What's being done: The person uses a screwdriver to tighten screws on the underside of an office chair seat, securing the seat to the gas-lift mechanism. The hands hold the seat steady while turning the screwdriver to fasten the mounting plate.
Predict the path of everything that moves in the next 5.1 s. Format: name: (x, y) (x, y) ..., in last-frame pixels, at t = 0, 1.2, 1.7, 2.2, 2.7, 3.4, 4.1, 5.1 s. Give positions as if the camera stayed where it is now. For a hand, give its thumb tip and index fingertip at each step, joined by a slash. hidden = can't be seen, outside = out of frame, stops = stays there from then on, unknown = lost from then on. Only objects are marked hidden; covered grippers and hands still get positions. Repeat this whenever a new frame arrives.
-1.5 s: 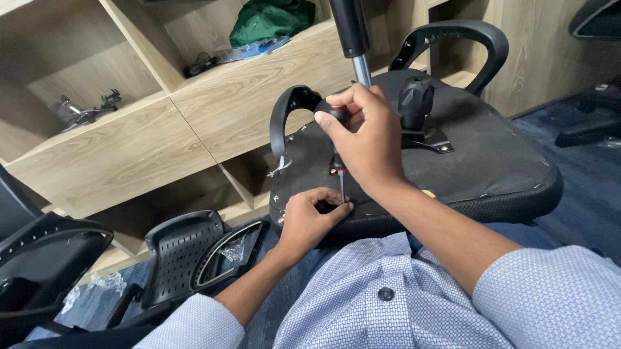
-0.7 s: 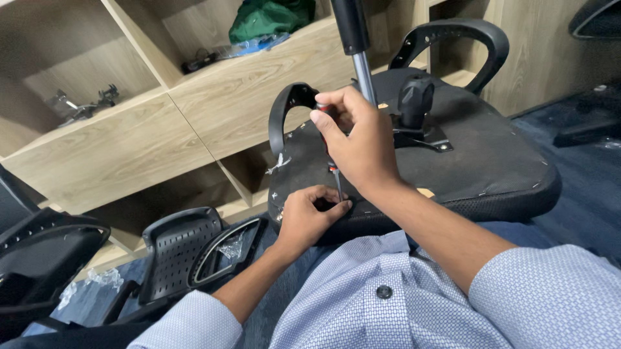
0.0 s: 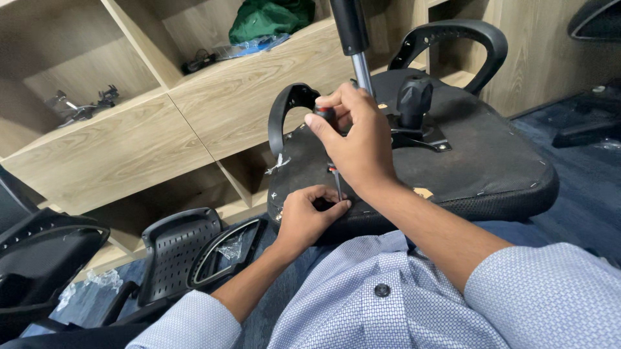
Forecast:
right hand: (312, 118)/(324, 107) (311, 122)/(321, 112) (312, 121)/(323, 109) (306, 119)/(315, 106) (310, 117)/(319, 105) (310, 114)/(323, 103) (310, 123)/(319, 106) (322, 131)/(326, 97)

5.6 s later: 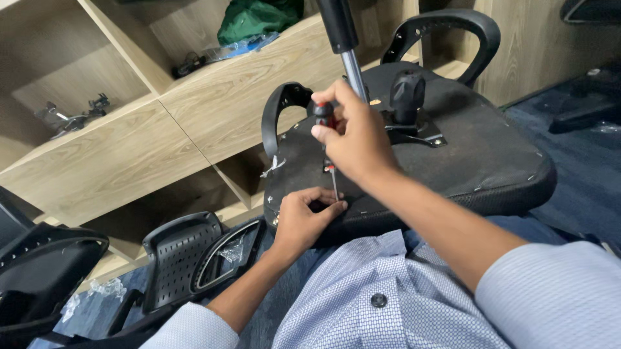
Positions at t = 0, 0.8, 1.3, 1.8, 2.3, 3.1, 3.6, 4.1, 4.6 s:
red and black screwdriver: (329, 152) (395, 127) (396, 131) (395, 135) (390, 136) stops
left hand: (344, 205)/(339, 199) (421, 189)/(411, 181) (420, 191)/(412, 182) (418, 196)/(415, 187) (419, 193)/(409, 194) stops
right hand: (315, 129)/(318, 102) (377, 93)/(374, 70) (372, 89)/(377, 76) (365, 86)/(378, 79) (349, 86)/(365, 82) (362, 80)/(367, 76) (359, 80)/(369, 78) (349, 88)/(362, 83) (350, 87)/(362, 85)

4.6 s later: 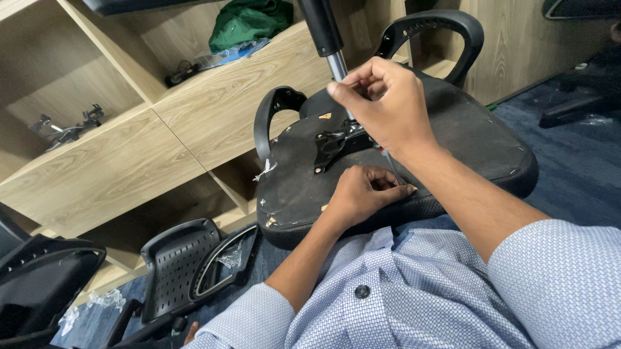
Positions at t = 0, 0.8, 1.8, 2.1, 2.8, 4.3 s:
right hand: (336, 90)/(348, 88) (347, 85)/(349, 82) (335, 88)/(350, 84) (349, 81)/(346, 78) (348, 86)/(347, 87) (348, 81)/(359, 82)

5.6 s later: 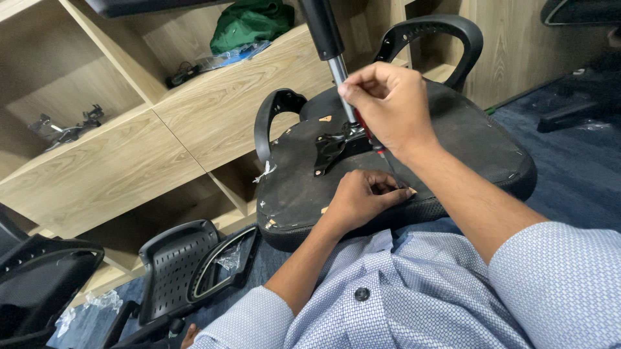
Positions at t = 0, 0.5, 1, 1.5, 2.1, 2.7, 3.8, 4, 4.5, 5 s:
right hand: (344, 90)/(346, 86) (339, 97)/(351, 88) (336, 95)/(351, 89) (358, 79)/(355, 81) (352, 82)/(352, 81) (350, 85)/(356, 84) (343, 87)/(357, 85) (350, 79)/(353, 80) (344, 82)/(352, 84) (343, 85)/(357, 83)

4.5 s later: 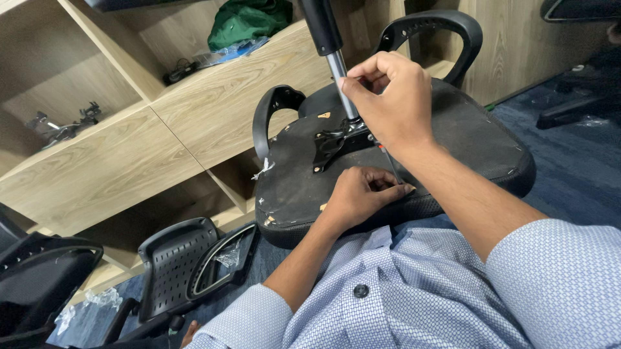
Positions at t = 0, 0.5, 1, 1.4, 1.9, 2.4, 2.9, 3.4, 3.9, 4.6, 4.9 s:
right hand: (344, 79)/(352, 81) (343, 82)/(357, 81) (350, 82)/(355, 83) (362, 76)/(362, 75) (353, 77)/(356, 77) (342, 84)/(357, 81) (356, 76)/(356, 81) (348, 81)/(350, 79) stops

